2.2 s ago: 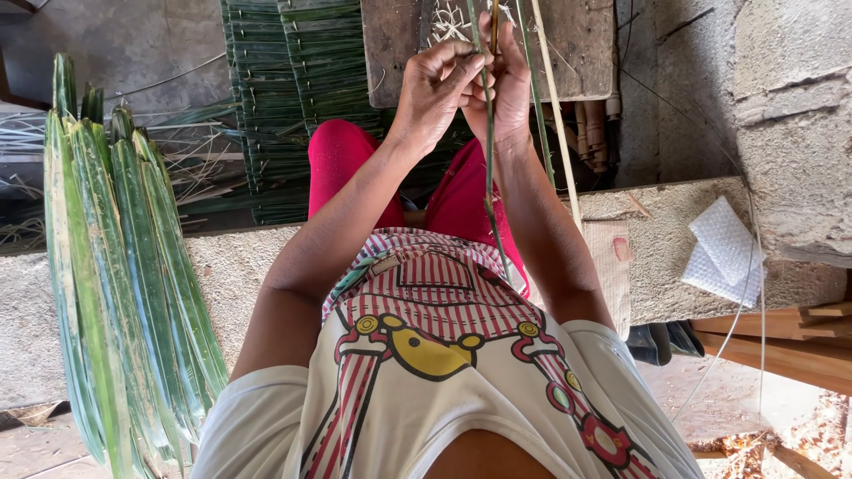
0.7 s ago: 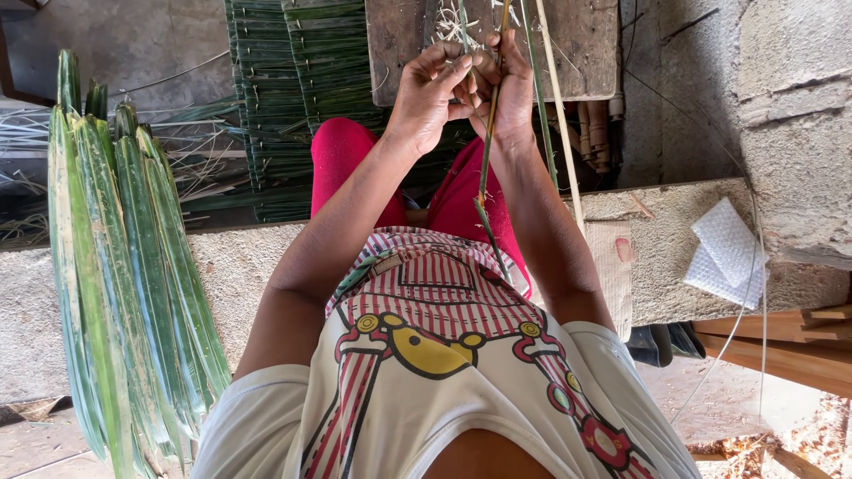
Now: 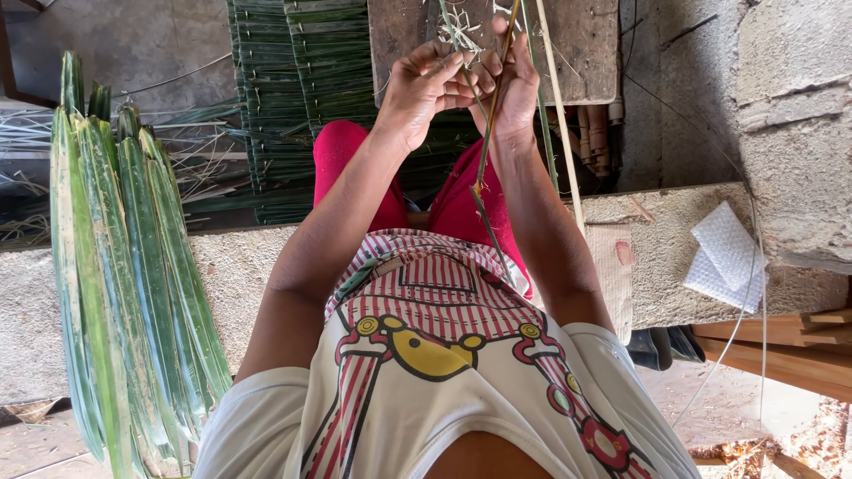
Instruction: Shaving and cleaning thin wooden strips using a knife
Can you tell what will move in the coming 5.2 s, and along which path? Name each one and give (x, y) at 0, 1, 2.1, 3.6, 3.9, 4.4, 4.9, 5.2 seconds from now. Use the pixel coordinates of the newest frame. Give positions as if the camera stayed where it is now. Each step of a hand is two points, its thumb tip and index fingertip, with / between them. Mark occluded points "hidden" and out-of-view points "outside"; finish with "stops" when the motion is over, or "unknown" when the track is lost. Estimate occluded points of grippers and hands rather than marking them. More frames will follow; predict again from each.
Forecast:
thin green strip with yellow-brown end: (483, 160) (490, 160) (527, 162) (518, 155) (510, 149) (485, 127) (480, 132) (476, 132)
short green strip piece: (459, 56) (449, 51) (409, 79) hidden hidden hidden hidden hidden
left hand: (463, 53)/(467, 60) (456, 54)/(458, 62) (408, 70)/(416, 70) (502, 154)/(513, 135) (504, 165)/(509, 149) (483, 120)/(473, 120) (471, 108)/(459, 115) (465, 115)/(459, 114)
right hand: (524, 32)/(493, 22) (516, 39)/(489, 32) (549, 61)/(527, 52) (545, 2)/outside outside (513, 59)/(450, 62) (506, 61)/(470, 90) (501, 61)/(475, 95)

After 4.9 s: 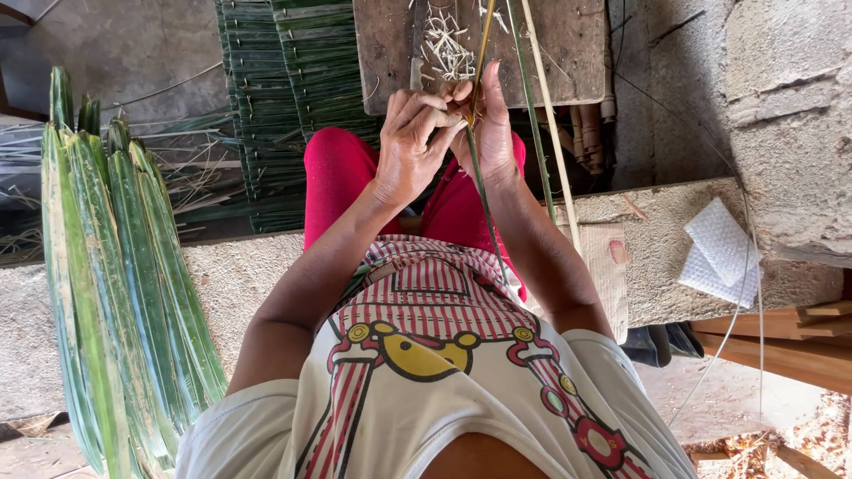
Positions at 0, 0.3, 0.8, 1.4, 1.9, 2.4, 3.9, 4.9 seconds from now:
left hand: (463, 116)/(451, 124) (457, 123)/(451, 123) (467, 127)/(460, 127) (467, 127)/(462, 126) (464, 133)/(456, 129) (462, 128)/(451, 126) (469, 95)/(462, 99) (464, 93)/(451, 100)
right hand: (497, 68)/(461, 99) (491, 69)/(467, 103) (507, 50)/(477, 94) (535, 62)/(490, 102) (542, 73)/(495, 112) (536, 82)/(495, 118) (489, 62)/(456, 79) (509, 67)/(497, 121)

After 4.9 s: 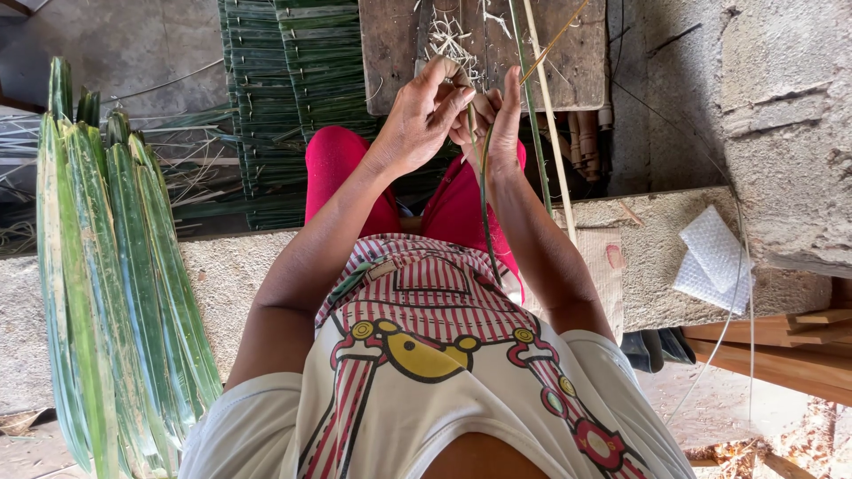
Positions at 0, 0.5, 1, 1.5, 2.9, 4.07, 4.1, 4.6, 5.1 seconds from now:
long knife: (423, 43) (423, 43) (423, 43) (423, 43) (423, 43) hidden hidden (465, 85) (474, 107)
thin green strip with yellow-brown end: (486, 153) (498, 158) (519, 159) (517, 157) (485, 143) (488, 151) (488, 152) (490, 166) (488, 172)
thin green sliver: (470, 113) (453, 110) (413, 47) hidden hidden hidden hidden hidden hidden
left hand: (473, 91)/(459, 97) (441, 79)/(442, 87) (399, 29)/(398, 38) (436, 63)/(425, 47) (475, 44)/(480, 38) (417, 92)/(398, 80) (415, 89)/(396, 78) (440, 137)/(419, 144) (437, 149)/(416, 155)
right hand: (516, 67)/(502, 121) (529, 69)/(506, 97) (554, 73)/(505, 81) (516, 89)/(478, 85) (482, 145)/(495, 124) (483, 120)/(475, 120) (483, 120)/(474, 120) (481, 116)/(475, 115) (474, 126)/(472, 126)

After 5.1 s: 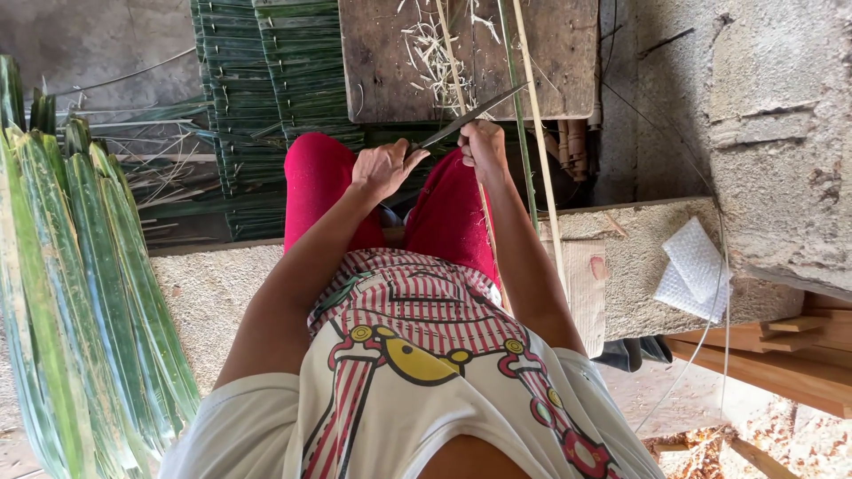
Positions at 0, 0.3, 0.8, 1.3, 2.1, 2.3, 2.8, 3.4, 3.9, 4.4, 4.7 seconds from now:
long knife: (462, 121) (466, 125) (461, 123) (451, 93) (460, 53) (470, 51) (444, 12) (467, 50) (467, 48) (462, 45) (453, 31)
thin green strip with yellow-brown end: (477, 176) (480, 181) (479, 182) (486, 189) (483, 200) (482, 200) (508, 175) (524, 178) (514, 174) (479, 178) (478, 166)
left hand: (424, 153)/(402, 157) (422, 153)/(399, 155) (420, 145)/(396, 145) (418, 128)/(393, 137) (487, 123)/(475, 133) (482, 120)/(473, 128) (451, 59)/(468, 51) (449, 113)/(466, 117) (444, 111)/(458, 107) (465, 108)/(464, 106) (462, 93)/(461, 98)
right hand: (463, 128)/(460, 127) (456, 129)/(461, 137) (452, 122)/(464, 137) (467, 122)/(461, 127) (470, 134)/(471, 122) (473, 136)/(471, 123) (502, 153)/(492, 144) (536, 109)/(509, 101) (506, 126)/(502, 106) (468, 149)/(463, 132) (461, 174)/(462, 156)

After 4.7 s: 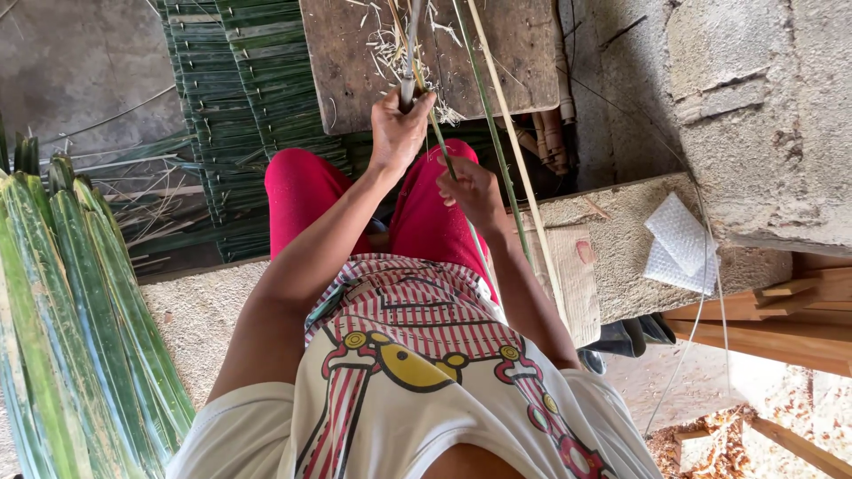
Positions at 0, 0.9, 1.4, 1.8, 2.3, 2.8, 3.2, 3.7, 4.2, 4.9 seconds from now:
long knife: (413, 40) (399, 71) (402, 85) (411, 87) (434, 95) (455, 78) (460, 57) (439, 39) (502, 65) (446, 16)
thin green strip with yellow-brown end: (449, 162) (475, 159) (482, 165) stops
long strip, green outside and pale inside: (497, 140) (497, 140) (497, 140) (489, 115) (500, 124) (593, 154) (602, 173) (542, 173) (612, 181) (479, 171)
left hand: (429, 98)/(429, 103) (401, 136)/(403, 146) (403, 149)/(404, 154) (402, 161)/(405, 170) (417, 164)/(417, 174) (437, 157)/(439, 157) (458, 131)/(459, 127) (456, 108)/(458, 106) (481, 164)/(474, 158) (456, 115)/(450, 112)
right hand: (439, 177)/(438, 159) (478, 154)/(480, 145) (501, 140)/(501, 135) (496, 142)/(502, 137) (496, 152)/(487, 154) (499, 186)/(493, 192) (493, 217)/(497, 222) (484, 288)/(492, 286) (480, 178)/(469, 166) (469, 242)/(472, 240)

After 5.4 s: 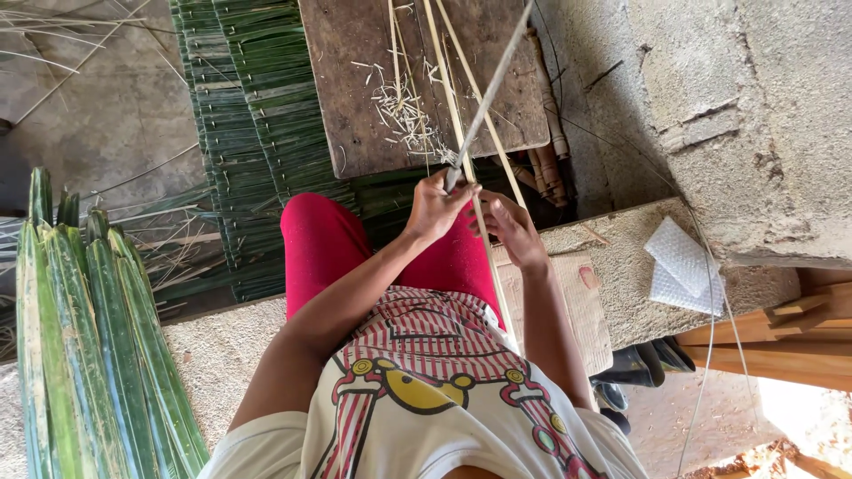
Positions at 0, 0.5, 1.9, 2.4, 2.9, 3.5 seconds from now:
long knife: (490, 90) (487, 102) (431, 147) (434, 132) (435, 88) (428, 99)
long strip, green outside and pale inside: (477, 206) (469, 212) (465, 192) stops
left hand: (486, 191)/(469, 199) (472, 195)/(467, 200) (399, 187)/(380, 196) (409, 167)/(389, 175) (410, 118)/(390, 129) (404, 131)/(383, 140)
right hand: (494, 199)/(475, 191) (469, 195)/(453, 200) (461, 197)/(452, 203) (462, 194)/(453, 202) (452, 199)/(445, 204) (458, 193)/(449, 200)

